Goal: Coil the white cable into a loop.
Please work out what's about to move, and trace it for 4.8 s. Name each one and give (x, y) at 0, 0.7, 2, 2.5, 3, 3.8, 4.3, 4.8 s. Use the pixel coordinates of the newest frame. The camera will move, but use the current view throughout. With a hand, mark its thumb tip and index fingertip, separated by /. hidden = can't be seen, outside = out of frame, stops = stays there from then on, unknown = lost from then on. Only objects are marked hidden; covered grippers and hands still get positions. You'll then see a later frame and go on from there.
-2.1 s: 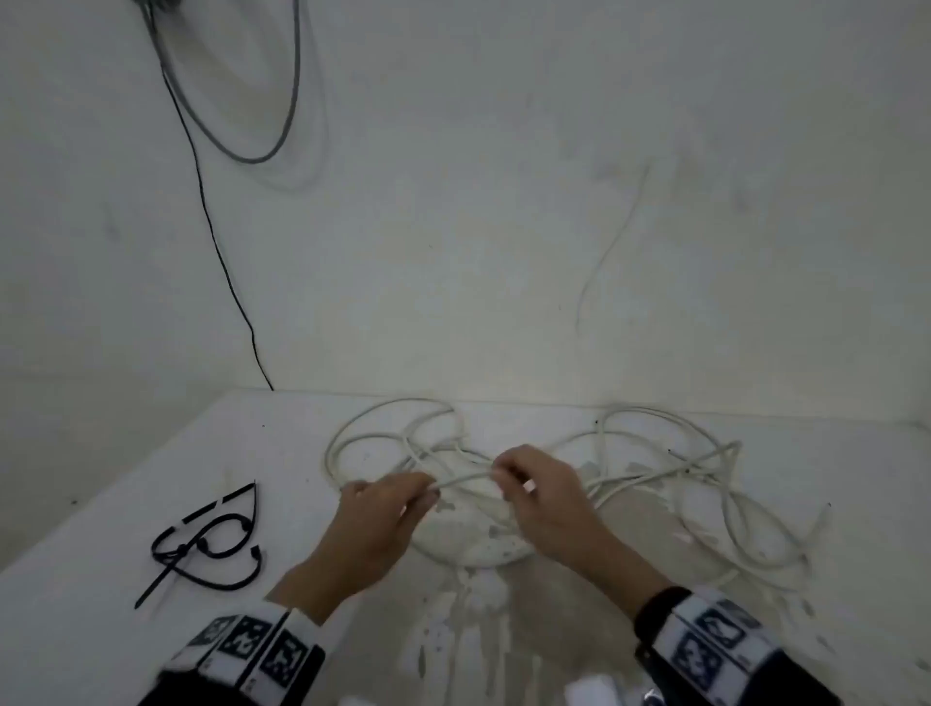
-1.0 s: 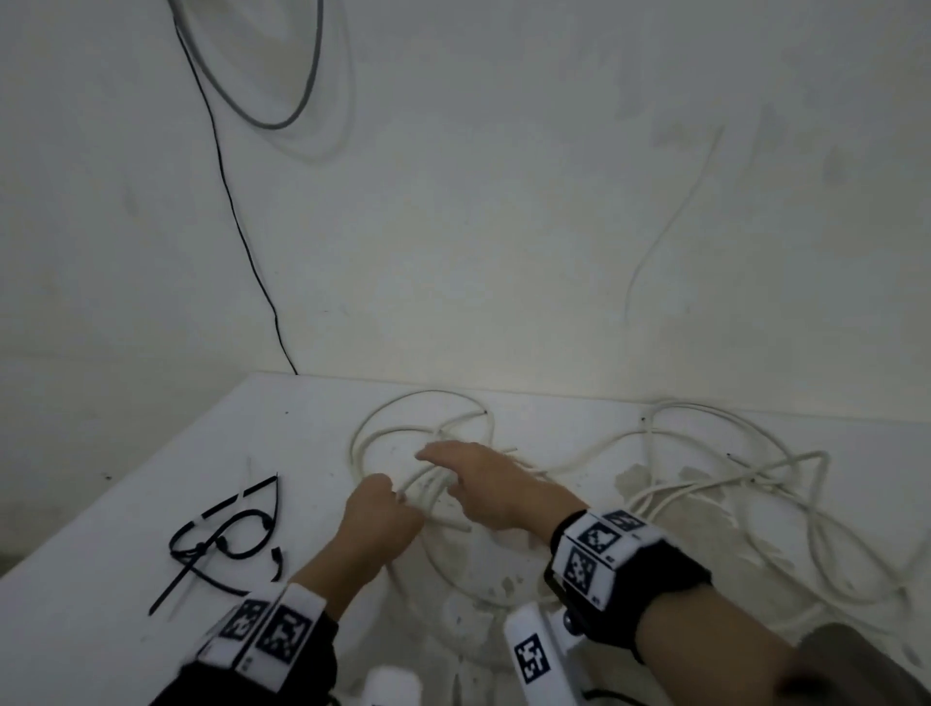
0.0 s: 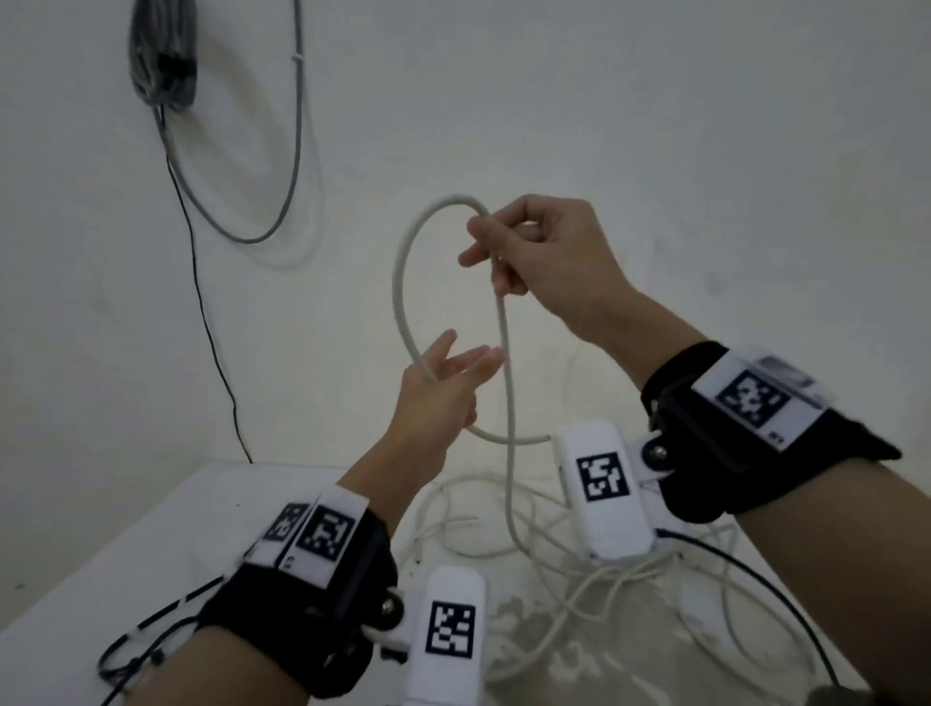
white cable: (465, 328) (373, 376) (532, 475) (536, 452) (498, 488) (504, 483) (459, 478) (481, 517)
left hand: (499, 351)/(464, 330) (355, 336)/(369, 336) (515, 426)/(541, 465) (425, 402)/(440, 442) (437, 428)/(443, 464) (490, 462)/(532, 486) (485, 490)/(495, 451) (397, 461)/(359, 442)
right hand: (471, 225)/(483, 243) (514, 542)/(522, 548) (531, 450)/(521, 411) (555, 417)/(558, 440) (516, 470)/(513, 465) (527, 441)/(527, 435) (498, 482)/(481, 548) (535, 471)/(561, 515)

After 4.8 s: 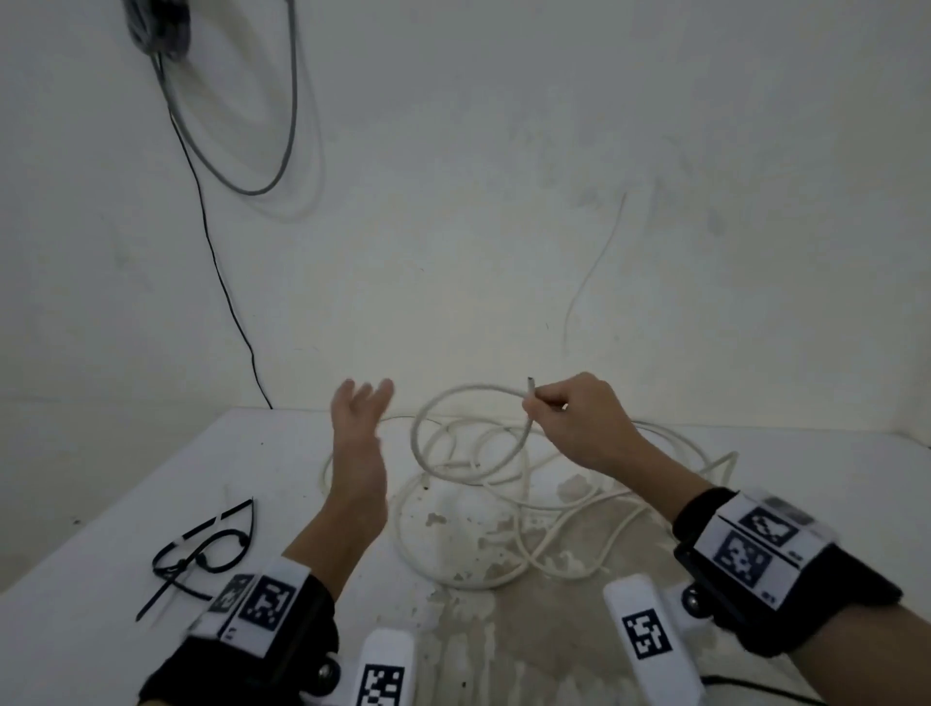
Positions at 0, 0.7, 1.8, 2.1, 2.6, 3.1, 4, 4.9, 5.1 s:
white cable: (477, 437) (457, 480) (514, 458) (486, 436) (393, 368) (470, 424) (474, 426) (496, 443) (494, 434)
left hand: (398, 385)/(365, 373) (483, 395)/(481, 447) (478, 417)/(493, 439) (437, 375)/(427, 415) (337, 346)/(346, 361) (467, 399)/(457, 431) (437, 382)/(457, 401) (456, 385)/(450, 425) (446, 358)/(445, 411)
right hand: (527, 396)/(549, 433) (462, 426)/(481, 402) (497, 376)/(501, 414) (487, 378)/(490, 405) (521, 413)/(517, 425) (474, 434)/(517, 411) (505, 369)/(479, 399) (497, 354)/(526, 405) (496, 337)/(508, 390)

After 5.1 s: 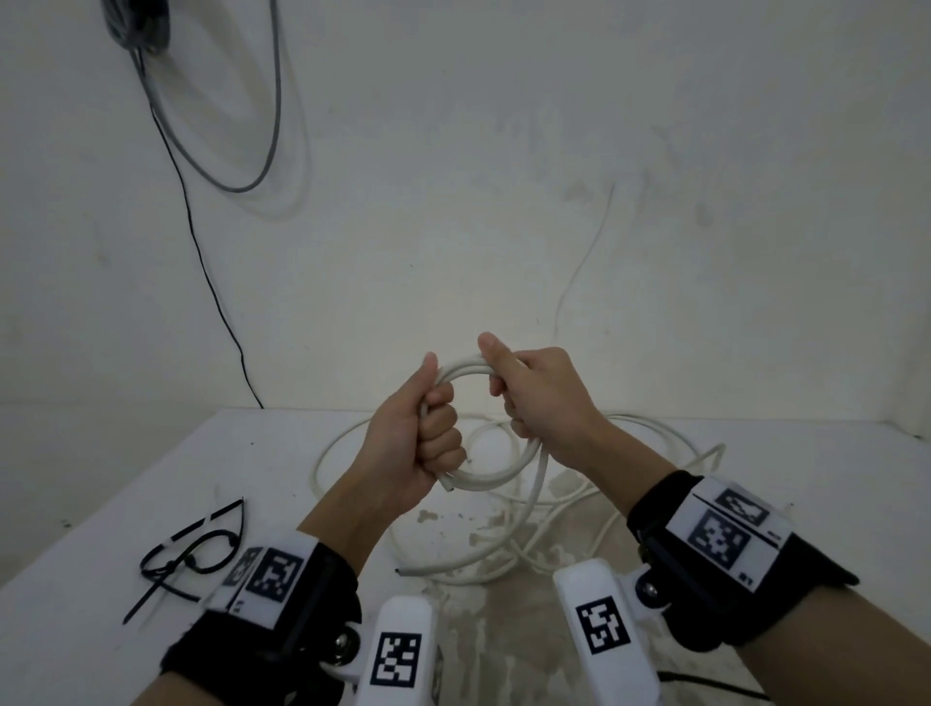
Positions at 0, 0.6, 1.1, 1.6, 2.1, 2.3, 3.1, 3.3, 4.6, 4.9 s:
white cable: (480, 429) (418, 379) (441, 398) (458, 384) (479, 415) (471, 426) (456, 410) (459, 415) (454, 455) (456, 461)
left hand: (432, 354)/(430, 407) (336, 351)/(362, 382) (427, 348)/(455, 389) (388, 333)/(436, 378) (418, 356)/(455, 378) (412, 368)/(426, 406) (383, 347)/(409, 380) (386, 351)/(419, 384) (390, 353)/(467, 395) (383, 350)/(458, 423)
right hand: (481, 332)/(494, 385) (470, 453)/(495, 380) (475, 463)/(450, 465) (497, 439)/(476, 444) (527, 334)/(519, 392) (506, 346)/(509, 393) (464, 417)/(481, 413) (489, 437)/(482, 442) (472, 364)/(510, 413) (465, 370)/(514, 409)

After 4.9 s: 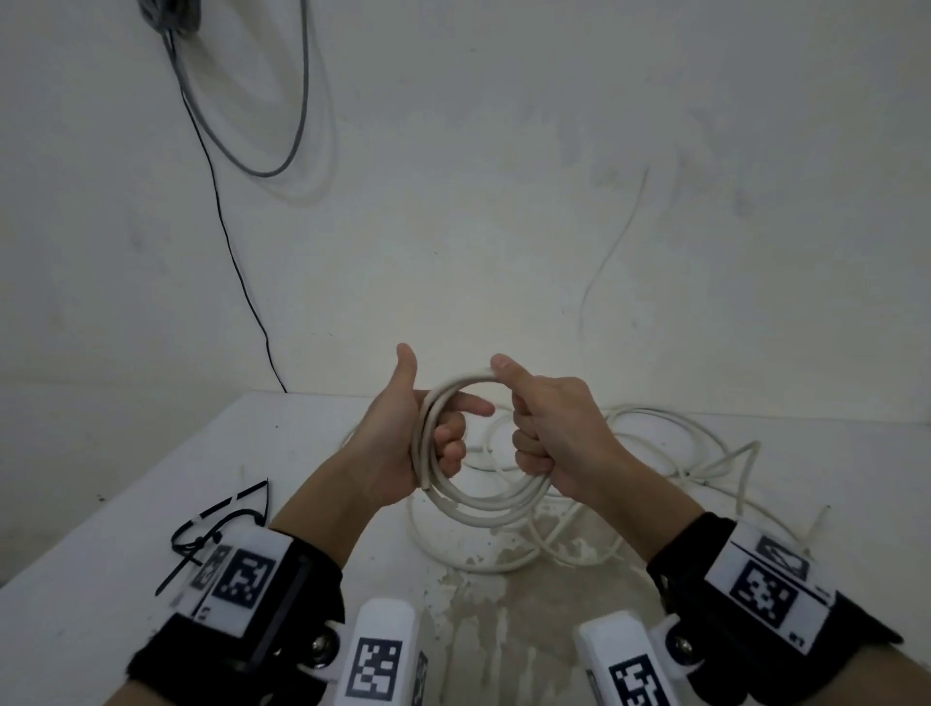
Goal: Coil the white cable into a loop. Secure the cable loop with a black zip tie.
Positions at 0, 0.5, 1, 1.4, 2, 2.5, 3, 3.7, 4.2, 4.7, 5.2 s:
white cable: (483, 450) (487, 524) (494, 553) (491, 529) (299, 578) outside (209, 638) (444, 554) (432, 505) (447, 527) (432, 528)
black zip tie: (191, 555) (191, 555) (191, 555) (191, 555) (191, 555) (191, 555) (217, 506) (414, 479) (399, 429) (486, 519) (437, 439)
left hand: (410, 335)/(486, 411) (448, 377)/(489, 482) (441, 354)/(478, 468) (485, 426)/(497, 465) (295, 462)/(268, 515) (122, 599)/(68, 658) (204, 530)/(187, 588) (423, 468)/(435, 527) (409, 446)/(408, 494) (454, 537)/(441, 536) (443, 489)/(425, 505)
right hand: (493, 358)/(543, 399) (469, 426)/(472, 466) (460, 459)/(448, 462) (478, 435)/(475, 439) (283, 479)/(311, 499) (254, 557)/(255, 554) (261, 512)/(260, 519) (428, 531)/(422, 496) (456, 447)/(460, 493) (426, 481)/(441, 524) (438, 454)/(430, 470)

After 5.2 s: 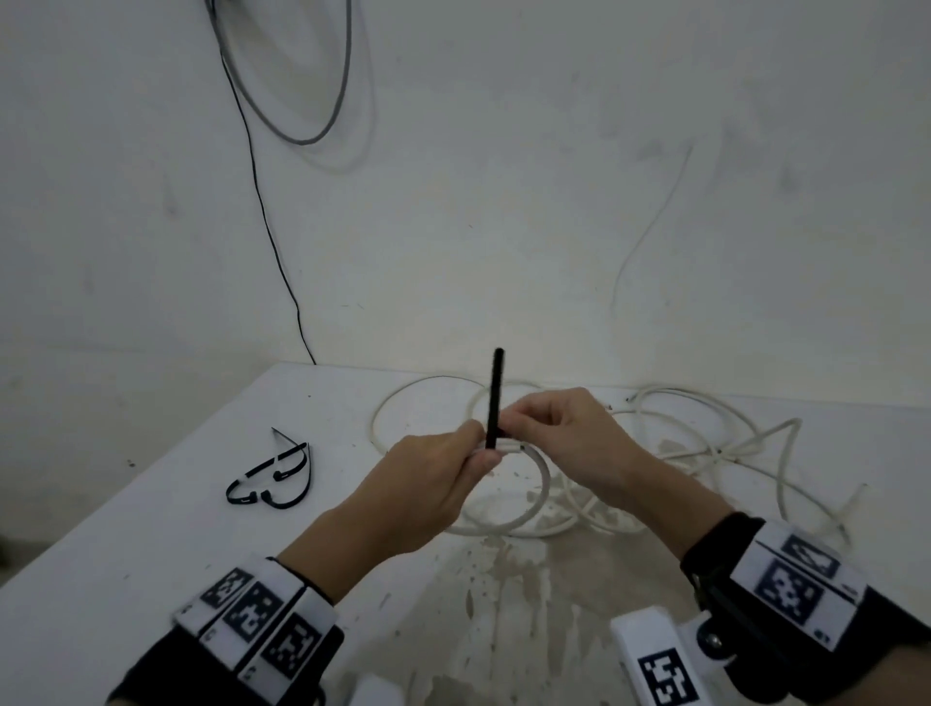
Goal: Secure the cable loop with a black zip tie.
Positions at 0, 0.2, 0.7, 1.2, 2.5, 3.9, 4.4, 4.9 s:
white cable: (492, 485) (478, 499) (501, 505) (535, 485) (522, 476) (509, 480) (504, 487) (521, 487)
black zip tie: (495, 400) (494, 406) (506, 397) (529, 367) (541, 410) (538, 422) (530, 432) (548, 427)
left hand: (503, 447)/(484, 463) (495, 443)/(481, 461) (515, 424)/(518, 458) (523, 390)/(533, 437) (533, 401)/(506, 446) (528, 413)/(499, 441) (524, 425)/(496, 451) (542, 419)/(510, 451)
right hand: (493, 416)/(484, 432) (496, 429)/(480, 430) (534, 417)/(516, 395) (523, 341)/(513, 335) (533, 383)/(534, 391) (546, 443)/(505, 378) (527, 462)/(527, 398) (539, 443)/(565, 415)

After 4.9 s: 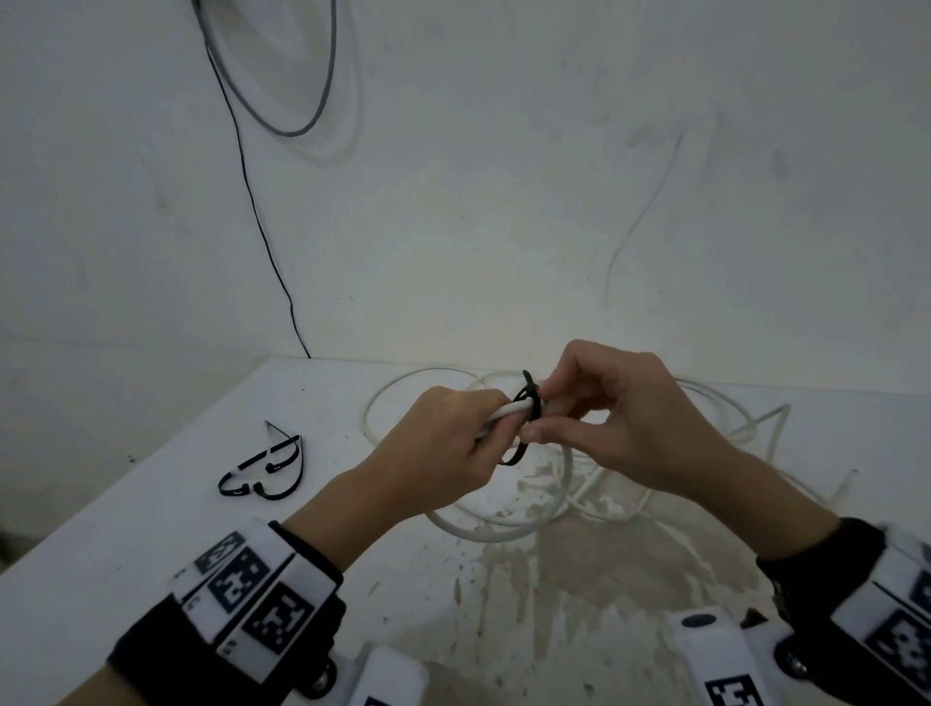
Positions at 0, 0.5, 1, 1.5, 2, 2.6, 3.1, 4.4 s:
white cable: (502, 475) (518, 525) (531, 519) (528, 483) (514, 460) (457, 345) (475, 402) (497, 411)
black zip tie: (524, 413) (539, 457) (548, 418) (501, 407) (461, 395) (412, 377) (372, 362) (429, 362)
left hand: (521, 407)/(492, 439) (539, 423)/(525, 461) (561, 394)/(551, 437) (498, 375)/(496, 424) (460, 369)/(479, 409) (378, 294)/(424, 328) (404, 340)/(432, 379) (443, 341)/(464, 381)
right hand: (518, 431)/(545, 402) (540, 404)/(545, 419) (556, 358)/(560, 368) (552, 380)/(515, 443) (571, 386)/(526, 371) (502, 432)/(497, 466) (508, 366)/(506, 387) (535, 332)/(539, 381)

